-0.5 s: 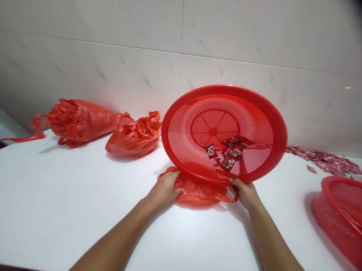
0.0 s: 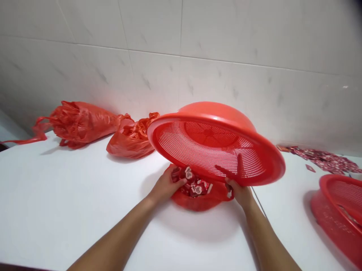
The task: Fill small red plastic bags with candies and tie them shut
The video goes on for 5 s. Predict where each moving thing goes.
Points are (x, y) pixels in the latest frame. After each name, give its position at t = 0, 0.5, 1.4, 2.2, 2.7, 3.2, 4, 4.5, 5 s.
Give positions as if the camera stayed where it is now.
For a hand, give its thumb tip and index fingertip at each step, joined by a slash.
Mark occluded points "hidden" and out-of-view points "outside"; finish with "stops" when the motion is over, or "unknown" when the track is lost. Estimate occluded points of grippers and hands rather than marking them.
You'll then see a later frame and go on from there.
small red plastic bag: (198, 196) (197, 188) (192, 187) (198, 179) (196, 181) (202, 188) (210, 189) (201, 196) (199, 202)
red plastic colander: (216, 143) (271, 131) (278, 156) stops
left hand: (187, 179)/(185, 166) (183, 179)/(183, 167) (175, 164)/(174, 169) (164, 173)/(161, 142) (170, 177)/(166, 144) (186, 185)/(189, 173) (203, 201)/(202, 188) (184, 173)/(192, 174) (191, 177)/(193, 177)
right hand: (225, 177)/(230, 188) (256, 165)/(245, 162) (208, 199)/(206, 182) (250, 180)/(257, 155) (219, 193)/(220, 173) (225, 175)/(224, 183) (232, 171)/(218, 165) (215, 179)/(211, 181) (215, 178)/(210, 189)

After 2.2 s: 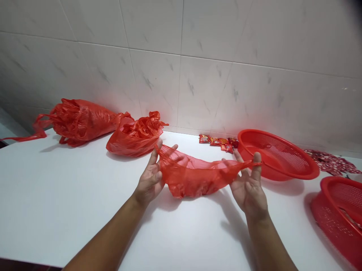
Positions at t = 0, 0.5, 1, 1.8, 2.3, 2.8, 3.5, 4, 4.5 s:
small red plastic bag: (197, 177) (195, 179) (201, 187) (208, 188) (199, 195) (198, 200) (201, 211) (201, 213) (198, 215)
left hand: (163, 171)/(160, 141) (169, 175)/(165, 143) (185, 183)/(188, 172) (202, 200)/(201, 186) (183, 172)/(191, 172) (189, 175)/(192, 176) (201, 205)/(198, 193) (193, 199)/(208, 185) (194, 190)/(187, 166)
right hand: (248, 179)/(255, 155) (217, 192)/(219, 172) (224, 174)/(222, 182) (231, 170)/(216, 164) (214, 178)/(210, 180) (213, 176)/(209, 188) unknown

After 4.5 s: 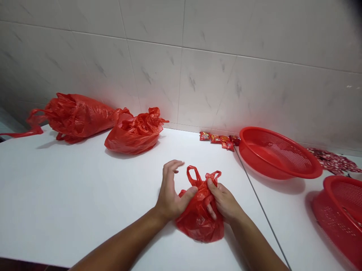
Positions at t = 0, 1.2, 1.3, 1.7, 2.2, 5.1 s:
small red plastic bag: (200, 215) (199, 213) (198, 215) (197, 207) (192, 191) hidden
left hand: (195, 188)/(188, 164) (198, 190)/(203, 184) (201, 193)/(204, 189) (197, 179)/(195, 184) (178, 169)/(183, 173) unknown
right hand: (208, 177)/(211, 211) (210, 194)/(202, 196) (208, 194)/(201, 199) (206, 190)/(199, 183) (216, 179)/(211, 182) (197, 182)/(194, 182)

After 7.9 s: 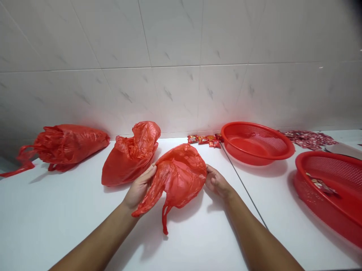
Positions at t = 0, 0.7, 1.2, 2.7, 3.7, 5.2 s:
small red plastic bag: (178, 177) (189, 181) (182, 181) (184, 190) (174, 197) (180, 205)
left hand: (160, 167)/(165, 164) (160, 173)/(159, 168) (163, 181)/(167, 181) (166, 216)/(172, 215) (167, 216)/(165, 205) (171, 206)/(178, 206)
right hand: (210, 181)/(195, 167) (202, 170)/(207, 161) (179, 217)/(167, 207) (181, 222)/(175, 189) (186, 220)/(188, 201) unknown

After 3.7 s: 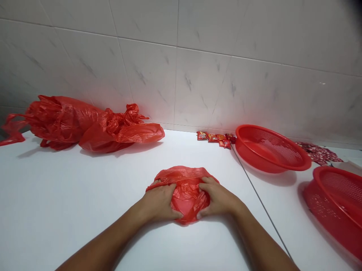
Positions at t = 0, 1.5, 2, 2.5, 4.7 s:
small red plastic bag: (186, 193) (198, 203) (197, 198) (191, 197) (189, 178)
red plastic colander: (338, 205) hidden hidden (196, 143) (331, 194)
bunch of wrapped candies: hidden hidden hidden (183, 162) (188, 173)
left hand: (178, 213)/(175, 201) (187, 203)/(196, 205) (183, 210)/(186, 187) (179, 204)/(184, 176) (171, 170)/(172, 165)

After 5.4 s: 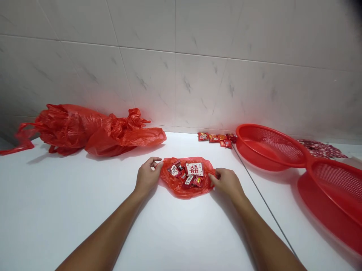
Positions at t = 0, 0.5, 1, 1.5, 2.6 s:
small red plastic bag: (187, 178) (197, 159) (202, 186) (205, 174) (192, 169)
left hand: (163, 162)/(162, 161) (149, 114)/(144, 105) (208, 146)/(211, 144) (206, 152)/(202, 148) unknown
right hand: (212, 174)/(221, 181) (246, 122)/(247, 121) (190, 162)/(199, 165) (207, 132)/(202, 149) (213, 153)/(222, 162)

